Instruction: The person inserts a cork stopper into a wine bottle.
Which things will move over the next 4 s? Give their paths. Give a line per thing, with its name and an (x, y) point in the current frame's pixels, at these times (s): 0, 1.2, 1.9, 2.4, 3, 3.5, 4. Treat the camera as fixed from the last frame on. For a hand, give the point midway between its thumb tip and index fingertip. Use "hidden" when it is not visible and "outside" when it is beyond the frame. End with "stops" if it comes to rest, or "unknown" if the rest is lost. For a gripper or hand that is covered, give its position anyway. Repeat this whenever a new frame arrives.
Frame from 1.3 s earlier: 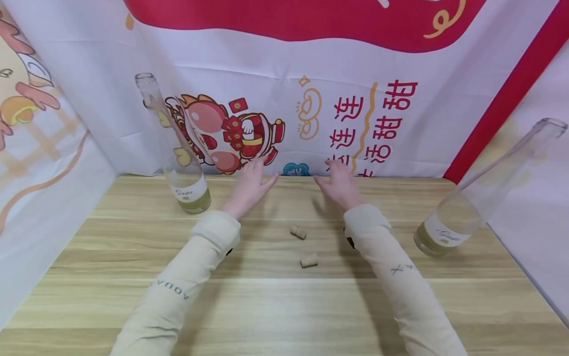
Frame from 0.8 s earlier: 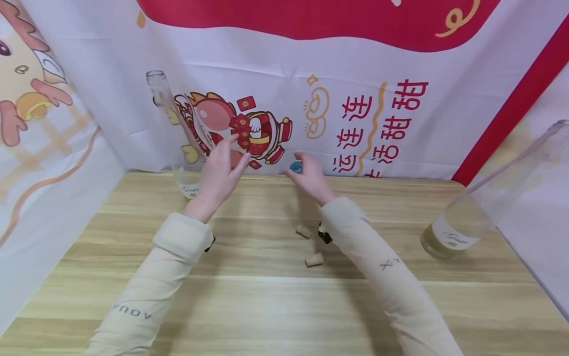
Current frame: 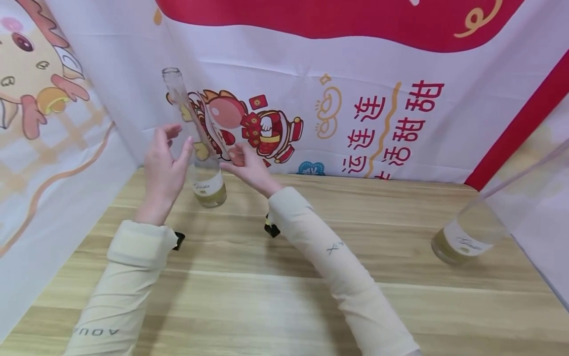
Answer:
clear glass wine bottle with white label: (197, 146) (197, 153) (218, 176) (256, 198) (273, 206) stops
left hand: (184, 132) (196, 144) (221, 178) (258, 199) (275, 211) (276, 209) (279, 210)
right hand: (225, 153) (204, 168) (223, 198) (255, 215) (271, 228) (300, 218) (304, 231)

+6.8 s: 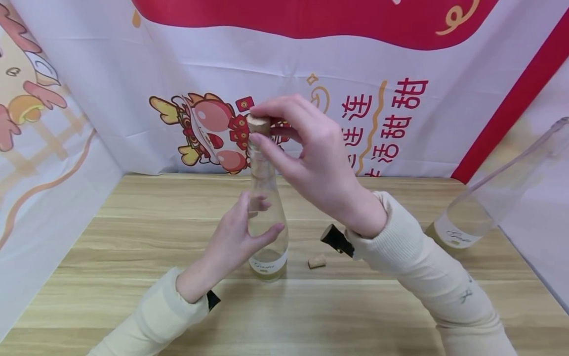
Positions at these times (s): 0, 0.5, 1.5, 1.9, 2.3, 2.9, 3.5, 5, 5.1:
clear glass wine bottle with white label: (266, 210) (266, 209) (266, 208) (266, 208) (266, 208) (264, 208) (225, 180) (203, 142) (203, 142)
tan cork stopper: (260, 126) (259, 128) (260, 132) (260, 132) (260, 132) (257, 131) (205, 97) (183, 68) (183, 67)
left hand: (271, 214) (271, 214) (271, 214) (270, 213) (271, 213) (269, 213) (233, 184) (203, 131) (202, 131)
right hand: (249, 128) (249, 131) (267, 154) (279, 203) (275, 232) (262, 240) (227, 215) (209, 161) (209, 161)

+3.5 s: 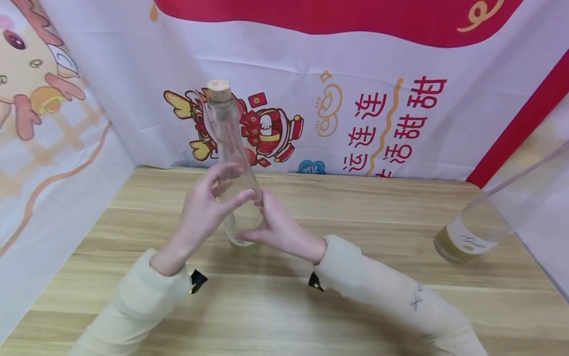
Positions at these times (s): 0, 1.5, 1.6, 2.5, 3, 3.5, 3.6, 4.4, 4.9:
clear glass wine bottle with white label: (236, 176) (215, 138) stops
tan cork stopper: (220, 92) (198, 63) stops
left hand: (244, 180) (215, 126) (214, 126) (210, 174) (231, 206) (273, 216) (281, 217) (341, 232) (381, 237)
right hand: (237, 211) (220, 156) (220, 156) (249, 195) (284, 216) (325, 226) (330, 228) (396, 254) (448, 244)

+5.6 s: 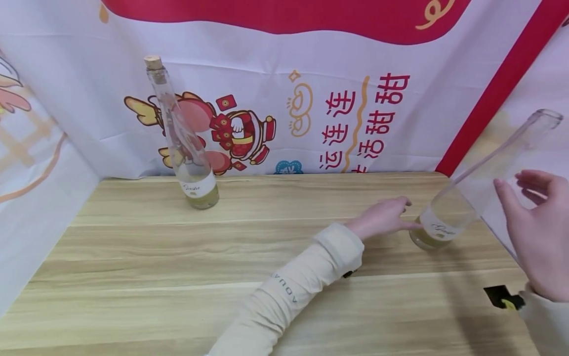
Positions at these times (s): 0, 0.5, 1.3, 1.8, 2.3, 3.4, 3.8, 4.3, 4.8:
clear glass wine bottle with white label: (471, 190) (473, 190) (456, 182) (407, 169) (347, 172) (280, 207) (278, 213) stops
left hand: (413, 215) (440, 210) (424, 207) (380, 201) (329, 207) (278, 240) (276, 245) (276, 243) (280, 231)
right hand: (506, 176) (478, 172) (454, 163) (401, 147) (340, 152) (265, 200) (261, 204) (267, 213) (288, 228)

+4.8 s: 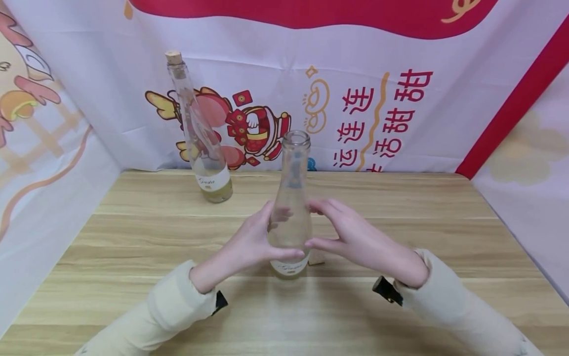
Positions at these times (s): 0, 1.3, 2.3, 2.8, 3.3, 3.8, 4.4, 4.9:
tan cork stopper: (317, 259) (326, 238) (340, 172) (342, 142) (332, 111) (301, 120) (296, 131) (294, 134)
right hand: (300, 225) (318, 238) (332, 171) (331, 135) (323, 105) (290, 111) (287, 130) (284, 130)

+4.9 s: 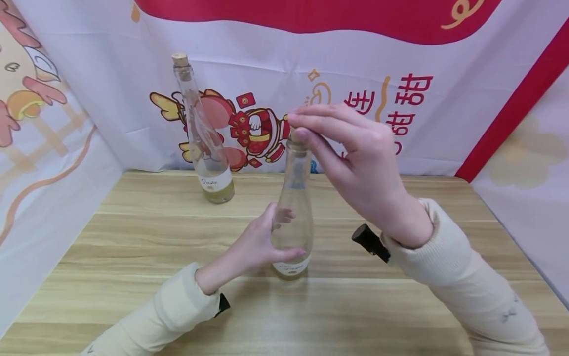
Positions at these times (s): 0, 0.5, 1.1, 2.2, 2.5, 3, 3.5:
clear glass wine bottle with white label: (293, 212) (293, 212) (294, 210) (322, 200) (373, 187) (461, 181) (509, 191)
tan cork stopper: (299, 135) (298, 135) (301, 131) (340, 116) (420, 87) outside hidden
left hand: (294, 229) (294, 229) (290, 240) (314, 243) (350, 237) (414, 225) (457, 226)
right hand: (289, 131) (292, 132) (297, 176) (310, 202) (356, 184) (447, 171) (502, 174)

